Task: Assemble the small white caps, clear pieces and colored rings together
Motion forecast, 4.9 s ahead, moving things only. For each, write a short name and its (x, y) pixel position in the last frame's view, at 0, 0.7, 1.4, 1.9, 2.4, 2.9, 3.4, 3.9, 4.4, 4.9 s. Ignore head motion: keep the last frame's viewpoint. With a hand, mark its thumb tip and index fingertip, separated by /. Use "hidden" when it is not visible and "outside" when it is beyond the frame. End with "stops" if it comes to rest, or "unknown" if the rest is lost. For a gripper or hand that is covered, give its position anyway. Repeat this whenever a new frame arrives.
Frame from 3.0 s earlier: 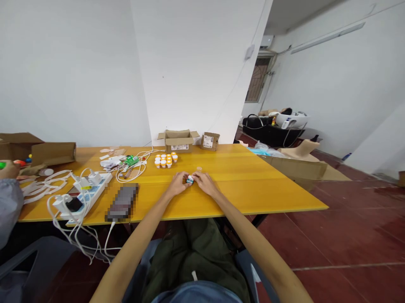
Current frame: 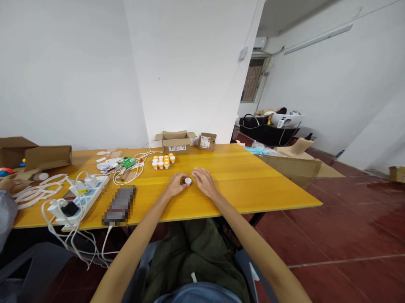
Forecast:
small white patterned piece: hidden (204, 178) (204, 178) (203, 181) (204, 178) (203, 179) (200, 177) (199, 176) (198, 178) (187, 174)
left hand: (189, 185)/(188, 179) (189, 184)/(189, 181) (190, 185)/(189, 182) (190, 186)/(190, 182) (189, 186)/(190, 181) (189, 187)/(190, 181) (189, 187)/(190, 181) (189, 187)/(190, 181) (190, 185)/(190, 180) (188, 174)/(186, 176)
right hand: (191, 174)/(188, 177) (206, 177)/(206, 182) (203, 184)/(203, 184) (200, 181)/(200, 182) (206, 177)/(205, 179) (203, 178)/(198, 179) (202, 178)/(196, 176) (199, 178)/(192, 176) (196, 178)/(193, 177) (186, 173)/(185, 173)

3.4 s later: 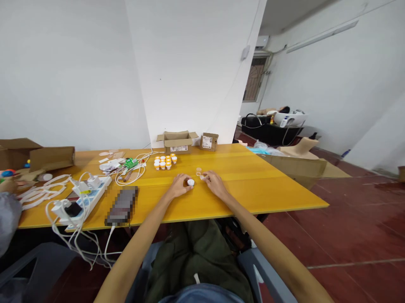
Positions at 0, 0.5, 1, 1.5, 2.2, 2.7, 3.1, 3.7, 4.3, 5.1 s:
small white patterned piece: (202, 178) (201, 177) (200, 178) (189, 174) stops
left hand: (191, 188)/(192, 182) (192, 187)/(192, 182) (192, 185)/(192, 181) (190, 175)/(188, 177) (190, 176)/(187, 174) (191, 177)/(188, 175) (190, 177)/(188, 175) (190, 174)/(187, 175) stops
right hand: (204, 178)/(198, 177) (201, 179)/(194, 177) (198, 179)/(195, 178) (188, 174)/(187, 174) stops

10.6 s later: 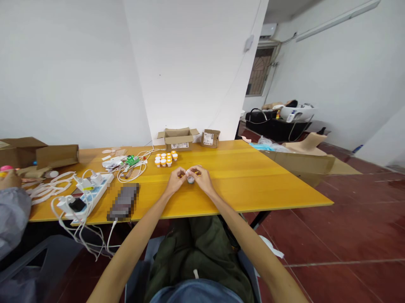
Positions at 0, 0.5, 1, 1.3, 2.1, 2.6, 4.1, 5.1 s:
right hand: (187, 172)/(187, 173) (207, 174)/(206, 173) (201, 174)/(199, 173) (191, 171)/(191, 172) (182, 169)/(186, 172) (184, 168)/(184, 172) stops

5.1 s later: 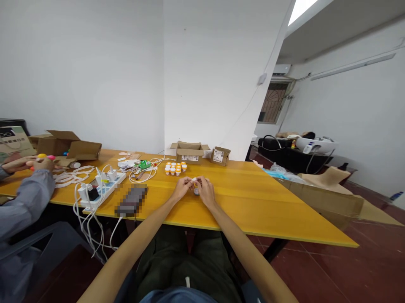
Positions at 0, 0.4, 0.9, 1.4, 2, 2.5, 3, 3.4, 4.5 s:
small white patterned piece: (194, 180) (195, 181) (195, 180) (195, 180) (195, 181) (201, 179) (197, 186) stops
left hand: (196, 181)/(194, 185) (197, 181)/(194, 185) (196, 182)/(193, 185) (197, 181)/(194, 185) (197, 181)/(195, 184) (201, 192)/(198, 184) (201, 196)/(198, 189) (199, 196)/(199, 190) (199, 195)/(197, 193)
right hand: (194, 181)/(193, 182) (194, 181)/(193, 182) (194, 181)/(194, 181) (194, 180)/(193, 180) (192, 181)/(192, 180) (198, 178)/(197, 179) (195, 185)/(195, 187) stops

